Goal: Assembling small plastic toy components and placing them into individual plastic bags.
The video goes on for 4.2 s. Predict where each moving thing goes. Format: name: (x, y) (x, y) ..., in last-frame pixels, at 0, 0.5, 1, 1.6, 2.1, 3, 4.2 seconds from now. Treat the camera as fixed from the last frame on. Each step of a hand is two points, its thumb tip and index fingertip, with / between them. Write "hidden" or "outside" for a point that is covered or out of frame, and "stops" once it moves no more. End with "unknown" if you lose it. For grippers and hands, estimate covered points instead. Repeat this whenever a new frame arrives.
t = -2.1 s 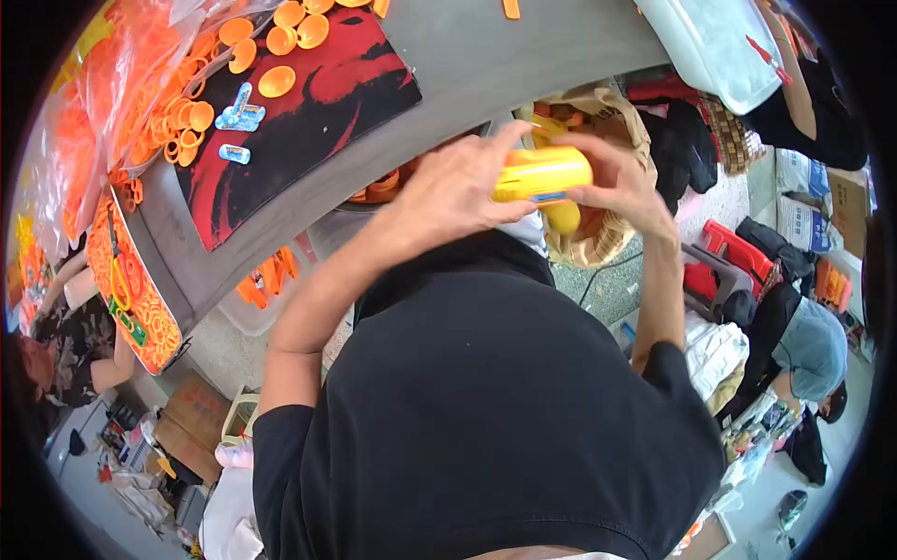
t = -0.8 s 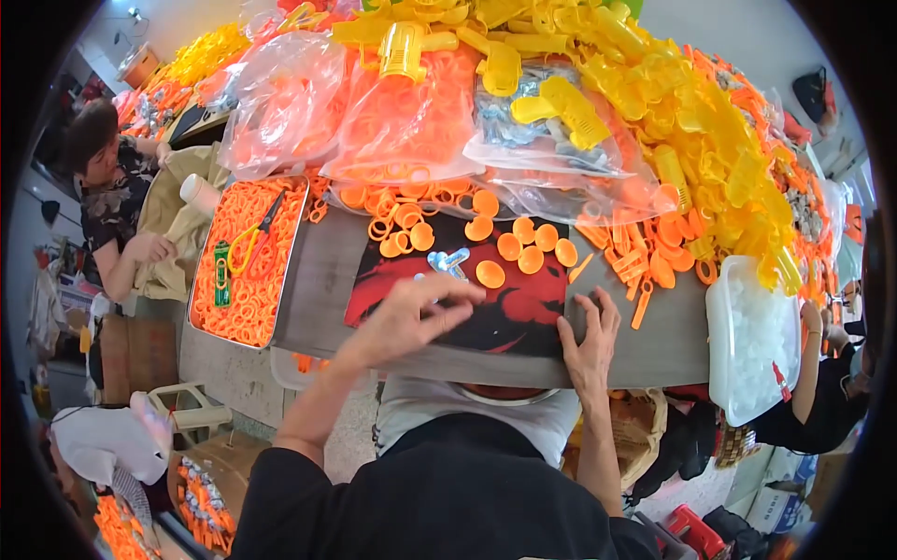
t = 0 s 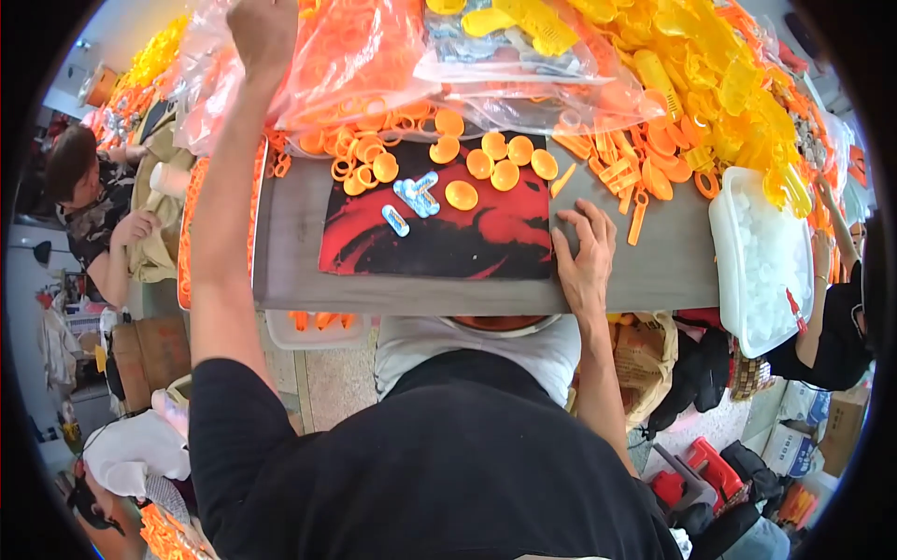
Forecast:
yellow toy gun half shell: (399, 38) (438, 80) (425, 247) (557, 213) (533, 213) (529, 216) (546, 216)
bunch of blue stickers: (418, 193) (418, 193) (418, 193) (430, 194) (432, 195) (407, 221) (385, 230)
left hand: outside (382, 83)/(395, 77) (372, 219)/(383, 204) (428, 185)/(425, 166) (427, 187)/(423, 178) (395, 226)/(403, 211) (376, 236)/(384, 219)
right hand: (559, 234)/(566, 217) (562, 238)/(570, 219) (570, 238)/(578, 210) (601, 231)/(587, 228) (575, 231)/(567, 228) (569, 231)/(562, 229) (588, 236)/(580, 233)

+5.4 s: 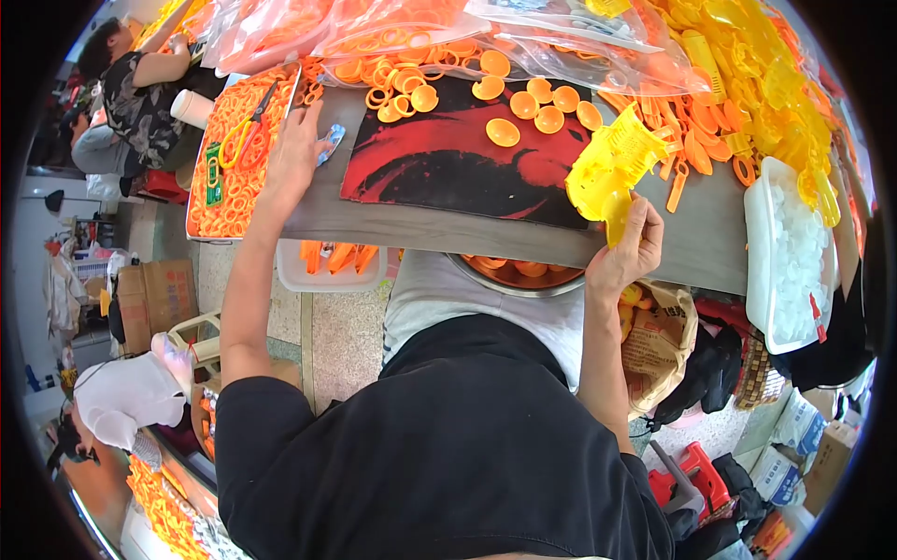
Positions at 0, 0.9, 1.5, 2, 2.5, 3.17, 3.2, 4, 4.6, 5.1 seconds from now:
yellow toy gun half shell: (614, 168) (608, 166) (606, 165) (607, 164) (606, 164) (612, 164) (611, 164) (555, 148) (511, 129) (515, 128)
bunch of round orange caps: (542, 108) (532, 93) (506, 88) (513, 101) (517, 115) (543, 102) (537, 102) (387, 84) hidden hidden
left hand: (329, 145)/(320, 106) (557, 128)/(550, 106) (517, 103)/(500, 54) (527, 114)/(511, 56) (439, 113)/(406, 73) (574, 136)/(582, 105) (572, 135)/(576, 105) (453, 99)/(463, 72) (454, 130)/(451, 107) (320, 291)/(318, 286)
right hand: (644, 205)/(632, 198) (639, 204)/(630, 197) (637, 201)/(627, 197) (638, 200)/(628, 197) (638, 201)/(626, 194) (642, 204)/(630, 199) (641, 204)/(629, 200) (561, 191)/(573, 166) (530, 162)/(535, 121) (541, 150)/(553, 118)

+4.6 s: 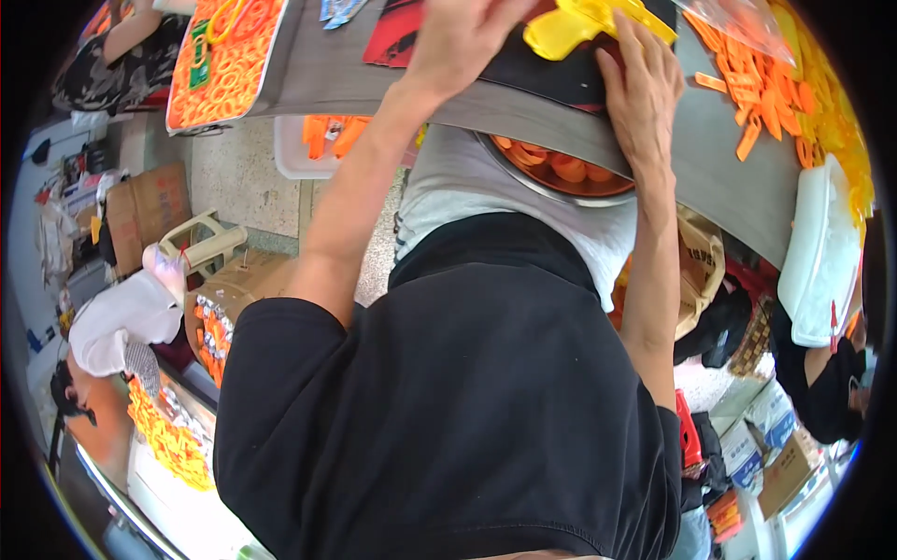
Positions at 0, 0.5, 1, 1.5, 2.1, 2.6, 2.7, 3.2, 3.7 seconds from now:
white motor unit with tube and wires: hidden hidden hidden hidden hidden (321, 112) (307, 126) (301, 126) (292, 136)
left hand: outside (324, 178)/(321, 172) (368, 76)/(355, 62) (392, 125)/(383, 94) (338, 98)/(325, 84) (327, 120)/(321, 111) (304, 139)/(299, 132) (291, 141)/(288, 136) (289, 156)/(282, 153)
right hand: (606, 57)/(621, 17) (621, 49)/(639, 21) (627, 53)/(643, 30) (630, 58)/(644, 38) (633, 56)/(648, 37) (632, 59)/(645, 40) (626, 55)/(637, 35) (624, 53)/(637, 34) (630, 49)/(645, 25)

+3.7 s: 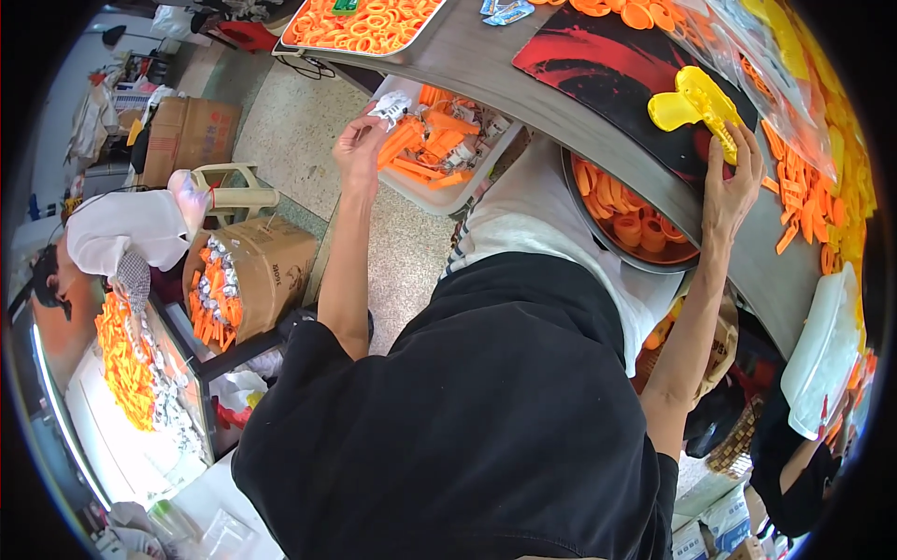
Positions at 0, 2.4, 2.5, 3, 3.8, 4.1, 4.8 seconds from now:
white motor unit with tube and wires: (391, 108) (568, 170) (599, 174) (652, 191) (695, 171) (656, 212) (787, 218)
orange battery holder: (399, 140) (519, 188) (539, 214) (584, 198) (645, 176) (696, 249) (810, 245)
left hand: (381, 125)/(375, 120) (497, 142)/(514, 135) (541, 166)/(564, 168) (621, 147)/(633, 168) (677, 174)/(677, 149) (695, 165)/(693, 149) (680, 91)/(668, 61)
right hand: (716, 138)/(730, 122) (576, 139)/(546, 180) (608, 146)/(573, 183) (648, 205)/(646, 176) (707, 188)/(706, 124) (679, 194)/(676, 149) (799, 159)/(786, 157)

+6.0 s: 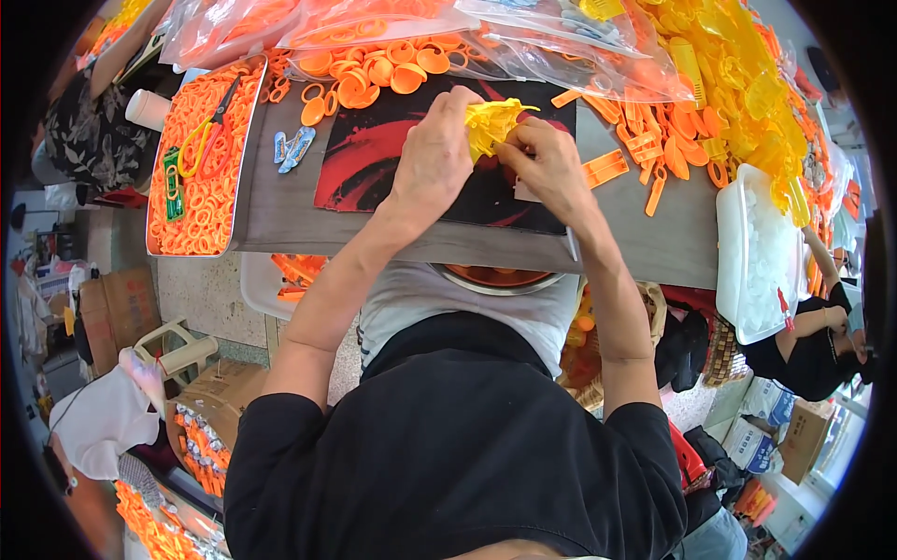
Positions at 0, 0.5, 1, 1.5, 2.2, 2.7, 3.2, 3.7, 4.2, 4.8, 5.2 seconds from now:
yellow toy gun half shell: (489, 123) (462, 124) (494, 126) (541, 101) stops
white motor unit with tube and wires: (528, 188) (516, 186) (503, 171) (500, 163) (526, 158) (510, 153) (506, 150) (514, 147) (501, 136) (521, 147) (517, 140)
orange battery holder: (604, 169) (604, 169) (580, 156) (586, 129) (587, 123) (574, 114) (568, 118) (566, 118) (592, 119) (600, 122) (512, 114)
left hand: (467, 128)/(470, 107) (473, 146)/(469, 133) (477, 139)/(470, 140) (497, 131)/(489, 108) (527, 147)/(508, 140) (510, 139)/(496, 128) (496, 136)/(485, 128) (515, 127)/(493, 126) (517, 135)/(509, 126) (496, 148)/(520, 130) (497, 96)/(490, 114)
right hand: (499, 147)/(510, 150) (492, 143)/(510, 138) (601, 178)/(596, 160) (597, 123)/(597, 133) (594, 117)/(595, 121) (566, 107)/(579, 108) (560, 106)/(569, 106) (569, 103)/(571, 111) (590, 109)/(592, 130) (594, 119)/(605, 125) (478, 183)/(496, 151)

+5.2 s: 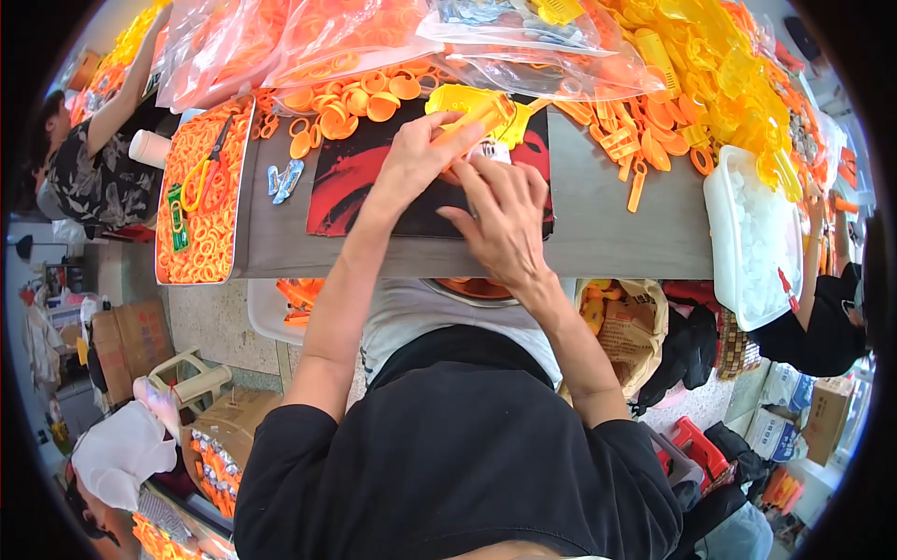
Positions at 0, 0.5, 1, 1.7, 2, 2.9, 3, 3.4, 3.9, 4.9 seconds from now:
white motor unit with tube and wires: (491, 153) (483, 158) (488, 150) (501, 156) (538, 148) (541, 149) (543, 145) (538, 143) (532, 142) (513, 137)
orange battery holder: (474, 129) (460, 122) (472, 122) (466, 126) (462, 141) (460, 140) (462, 139) stops
left hand: (468, 113)/(468, 131) (452, 128)/(454, 99) (465, 119)/(478, 103) (472, 146)/(462, 125) (461, 163)/(459, 137) (462, 153)/(456, 130) (466, 156)/(461, 132) (469, 156)/(462, 137) stops
right hand: (457, 198)/(471, 166) (483, 167)/(516, 161) (490, 127)/(501, 117) (498, 142)/(528, 123) (524, 117)/(531, 108) (509, 113)/(511, 108) (520, 99)/(530, 92) (505, 125)/(510, 112) (531, 156)/(515, 151) (499, 131)/(492, 113)

